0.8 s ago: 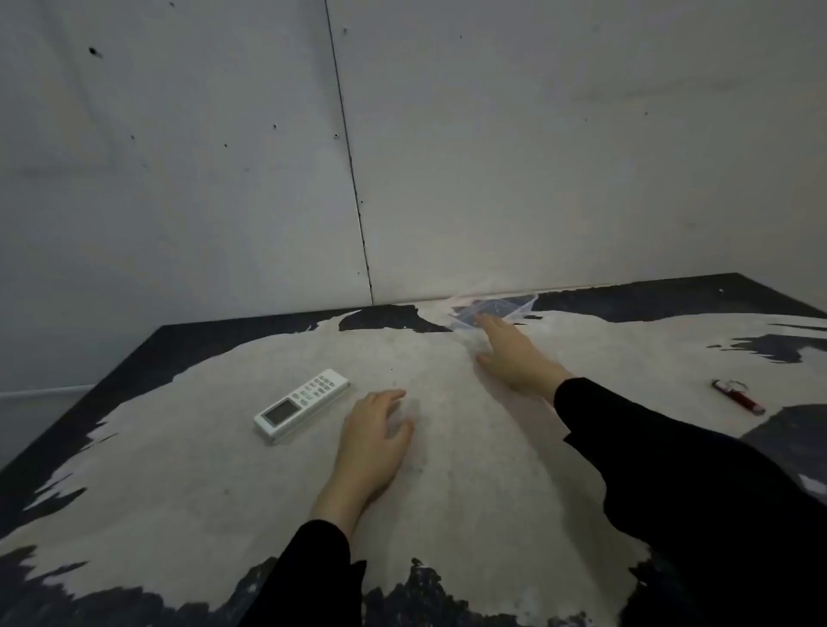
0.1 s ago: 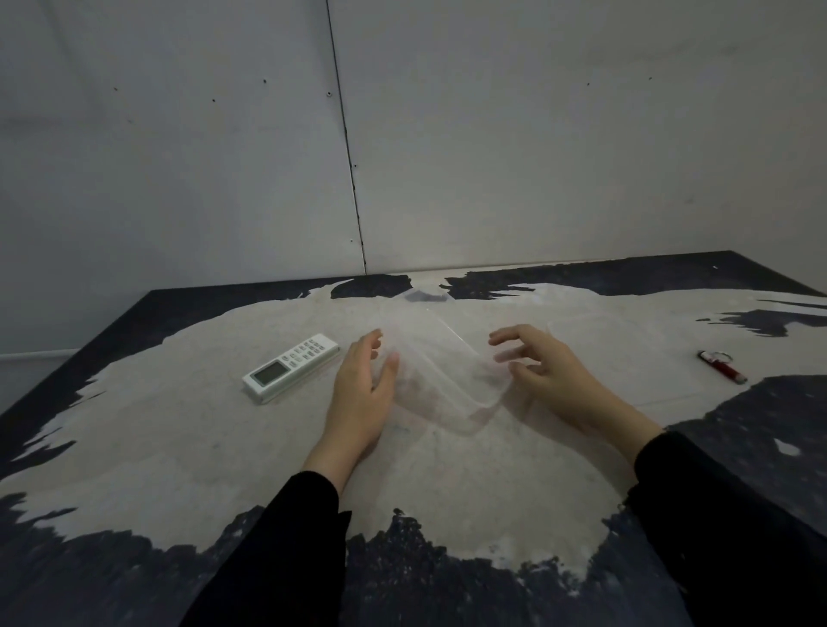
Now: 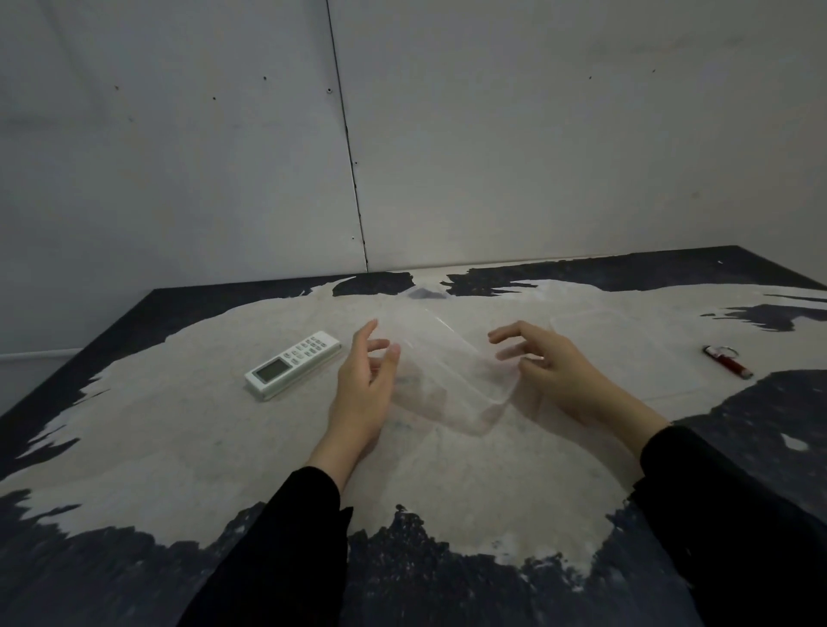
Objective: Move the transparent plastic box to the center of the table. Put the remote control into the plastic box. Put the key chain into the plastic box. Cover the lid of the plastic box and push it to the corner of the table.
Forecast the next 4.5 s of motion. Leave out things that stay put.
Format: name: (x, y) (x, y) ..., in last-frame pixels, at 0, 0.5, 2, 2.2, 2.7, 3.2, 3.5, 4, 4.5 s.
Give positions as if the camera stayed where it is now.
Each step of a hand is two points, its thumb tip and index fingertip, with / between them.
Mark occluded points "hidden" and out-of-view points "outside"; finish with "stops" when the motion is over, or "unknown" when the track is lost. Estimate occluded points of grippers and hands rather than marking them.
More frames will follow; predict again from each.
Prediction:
transparent plastic box: (447, 361) (467, 374) (469, 396) stops
white remote control: (293, 363) (293, 363) (461, 373) stops
red key chain: (728, 361) (728, 361) (728, 361) (728, 361) (639, 298) (478, 365) (471, 404) (484, 419) (484, 419)
transparent plastic lid: (624, 354) (624, 354) (624, 354) (624, 354) (624, 354) (624, 354) (624, 354) (625, 350) (481, 352)
left hand: (395, 343)/(388, 322) (417, 360)/(409, 341) (449, 384)/(457, 354) (448, 381)/(457, 351) (452, 371)/(457, 352) (455, 365)/(455, 368) (444, 394)/(448, 398) (435, 355)/(439, 357) (436, 324)/(431, 303)
right hand: (528, 361)/(493, 346) (541, 354)/(503, 348) (542, 327)/(536, 330) (666, 331)/(669, 309) (643, 299)/(636, 290) (484, 365)/(471, 356) (484, 399)/(479, 399) (592, 354)/(604, 352) (523, 303)/(528, 309)

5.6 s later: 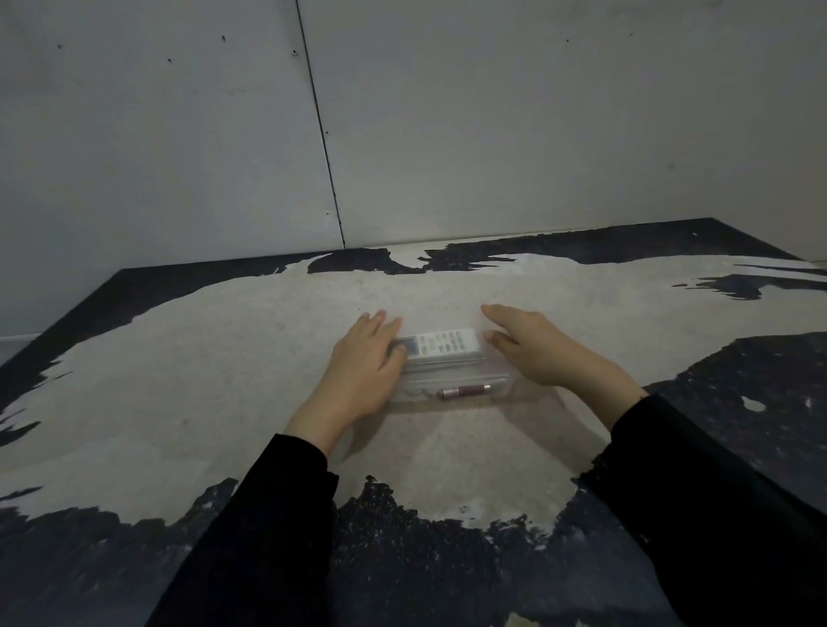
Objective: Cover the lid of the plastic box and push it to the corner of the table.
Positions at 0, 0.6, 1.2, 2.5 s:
transparent plastic box: (447, 371) (447, 371) (447, 371) (467, 340)
white remote control: (434, 348) (434, 348) (434, 348) (465, 323)
transparent plastic lid: (446, 353) (439, 355) (438, 353) (474, 326)
left hand: (402, 339)/(395, 308) (425, 354)/(408, 317) (442, 350)/(416, 322) (457, 358)/(448, 339)
right hand: (487, 331)/(485, 303) (448, 357)/(460, 313) (446, 353)/(449, 311) (493, 360)/(493, 342)

